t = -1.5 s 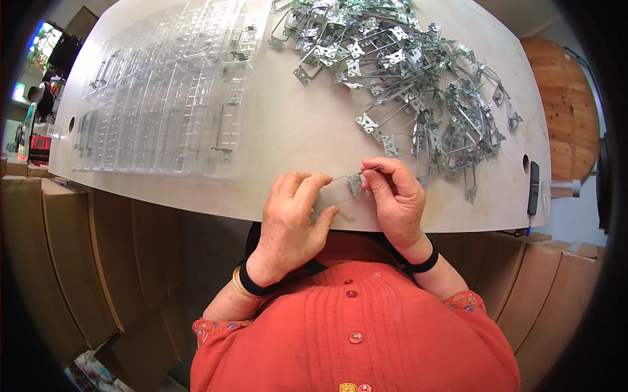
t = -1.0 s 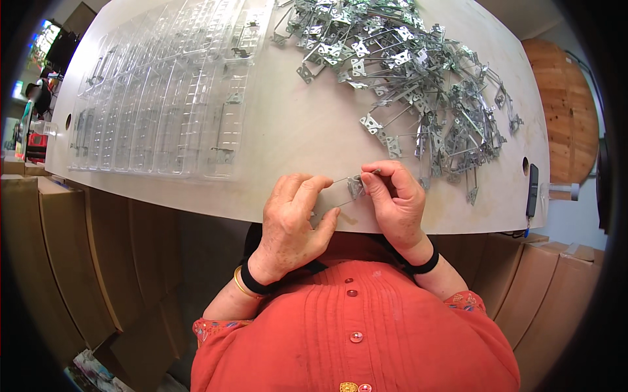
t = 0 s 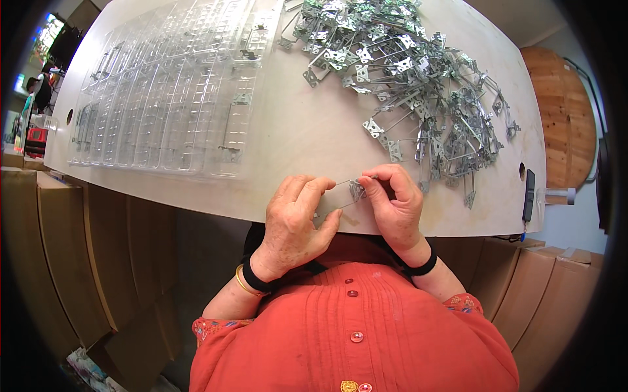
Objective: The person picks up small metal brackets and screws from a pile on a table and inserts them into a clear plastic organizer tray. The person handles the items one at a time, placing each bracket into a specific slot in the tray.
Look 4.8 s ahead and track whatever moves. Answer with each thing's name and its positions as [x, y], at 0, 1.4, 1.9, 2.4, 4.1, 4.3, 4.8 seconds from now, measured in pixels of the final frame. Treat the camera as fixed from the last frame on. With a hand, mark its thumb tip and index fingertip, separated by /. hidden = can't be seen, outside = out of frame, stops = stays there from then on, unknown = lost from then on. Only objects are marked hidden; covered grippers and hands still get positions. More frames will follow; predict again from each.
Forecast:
right hand: [362, 179]/[368, 176] [361, 179]/[366, 175] [361, 179]/[365, 174] [375, 176]/[374, 170] [361, 181]/[367, 179] stops

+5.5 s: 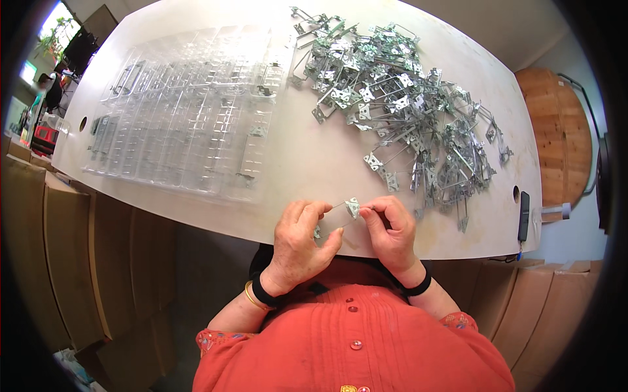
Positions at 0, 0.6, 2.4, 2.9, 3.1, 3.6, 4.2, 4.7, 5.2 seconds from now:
metal wire bracket with end plates: [335, 219] [340, 217] [342, 220] [338, 210] [334, 212] [332, 215] [336, 219] [331, 219] [205, 152]
left hand: [335, 229]/[329, 208] [340, 228]/[333, 205] [345, 224]/[338, 213] [341, 217]/[329, 207] [336, 228]/[325, 217] [321, 229]/[318, 222] [324, 231]/[315, 228] [325, 229]/[314, 230] [201, 183]/[193, 183]
right hand: [362, 209]/[367, 208] [375, 206]/[379, 209] [375, 203]/[379, 207] [376, 202]/[380, 207] [376, 202]/[380, 207] [377, 201]/[380, 206] [377, 201]/[380, 206] [379, 199]/[382, 203] [382, 193]/[384, 198]

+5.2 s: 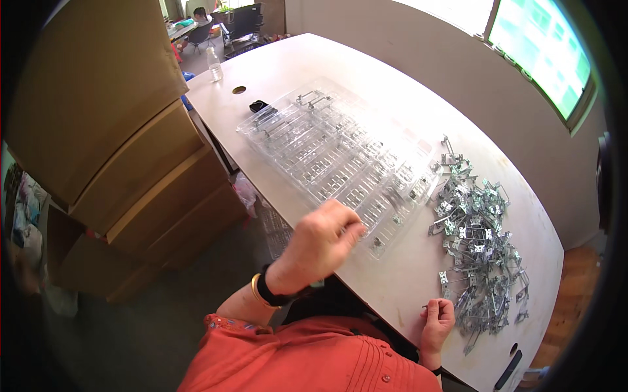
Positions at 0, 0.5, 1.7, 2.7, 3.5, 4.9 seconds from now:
metal wire bracket with end plates: [378, 213] hidden [286, 135] stops
left hand: [359, 228]/[355, 224] [264, 149]/[260, 152] [290, 144]/[286, 145] [282, 154]/[288, 150] [282, 157]/[291, 151] [268, 167]/[278, 148]

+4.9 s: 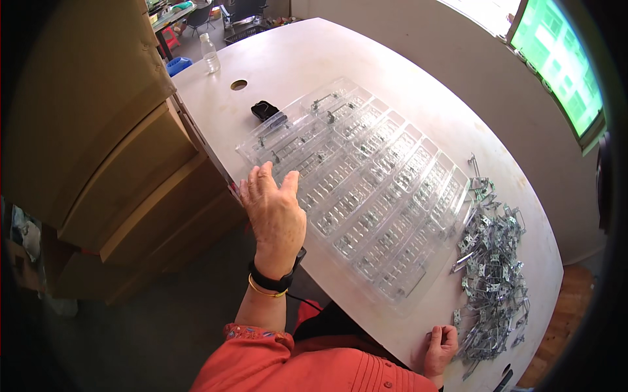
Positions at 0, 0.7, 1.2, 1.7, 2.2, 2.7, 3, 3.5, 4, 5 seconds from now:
metal wire bracket with end plates: hidden hidden hidden hidden hidden hidden hidden hidden [468, 247] [468, 273]
small thin metal pin tool: [431, 332] [431, 340] [437, 356] [435, 355] [438, 349] [432, 354] stops
left hand: [279, 196]/[290, 171] [339, 241]/[350, 227] [421, 332]/[435, 326] [430, 333]/[449, 314] [435, 328]/[455, 303] [436, 332]/[456, 308] [454, 317]/[472, 295] [455, 265]/[465, 250] [452, 266]/[458, 260] [467, 274]/[469, 267]
right hand: [437, 327]/[437, 333] [434, 340]/[435, 338] [436, 358]/[438, 356] [435, 357]/[437, 354] [434, 353]/[436, 350] [432, 355]/[435, 352] stops

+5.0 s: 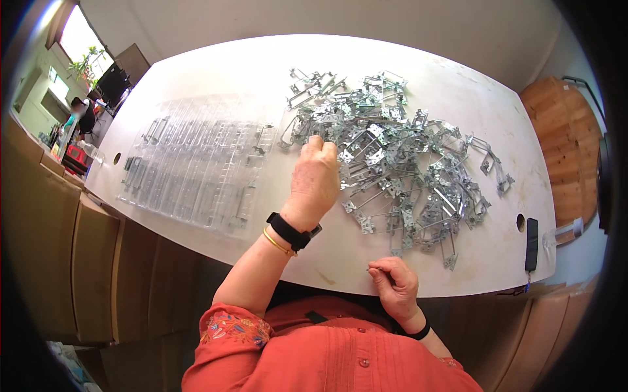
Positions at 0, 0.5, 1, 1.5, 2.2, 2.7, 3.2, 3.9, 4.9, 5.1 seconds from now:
metal wire bracket with end plates: [338, 162] [329, 236] [308, 226] [326, 242] [332, 242] [335, 245] [339, 243] [338, 255] stops
small thin metal pin tool: [372, 269] [372, 267] [376, 265] [375, 265] [375, 266] [376, 262] [378, 257] [382, 257] [370, 255] [370, 254]
left hand: [336, 163]/[332, 156] [321, 218]/[322, 220] [323, 245]/[322, 230] [320, 252]/[323, 230] [326, 252]/[324, 231] [334, 259]/[327, 248] [335, 255]/[334, 241] [322, 266]/[328, 248] [322, 272]/[329, 251] [322, 272]/[329, 251]
right hand: [372, 271]/[373, 265] [373, 269]/[374, 264] [377, 266]/[379, 263] [377, 265]/[378, 261] [375, 267]/[377, 261] [378, 264]/[378, 260] [381, 257]/[378, 254] [377, 261]/[380, 253] [365, 258]/[369, 254] [364, 258]/[369, 254]

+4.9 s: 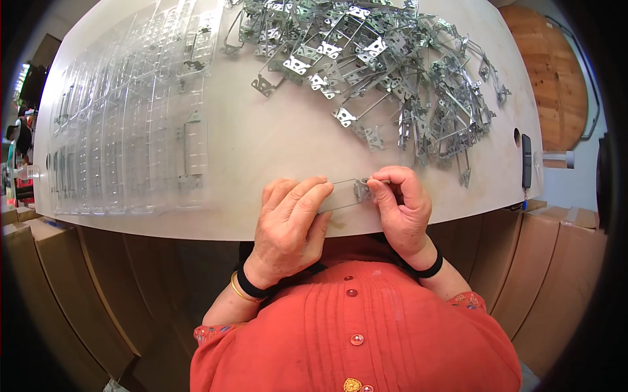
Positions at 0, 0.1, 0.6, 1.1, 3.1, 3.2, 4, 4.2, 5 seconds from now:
small thin metal pin tool: [377, 179] [377, 178] [376, 178] [378, 179] [372, 177] [372, 177] [366, 179] [362, 180] [374, 174]
left hand: [321, 213]/[329, 186] [321, 213]/[329, 186] [323, 213]/[329, 186] [321, 212]/[328, 186] [318, 211]/[327, 187] [318, 211]/[327, 187] [312, 212]/[321, 189] [311, 212]/[319, 189] [309, 208]/[316, 187]
right hand: [370, 184]/[376, 178] [370, 184]/[376, 178] [372, 183]/[377, 177] [376, 182]/[377, 175] [368, 181]/[373, 175] [368, 181]/[372, 175] [358, 181]/[367, 180] [355, 183]/[364, 180] [369, 178]/[372, 169]

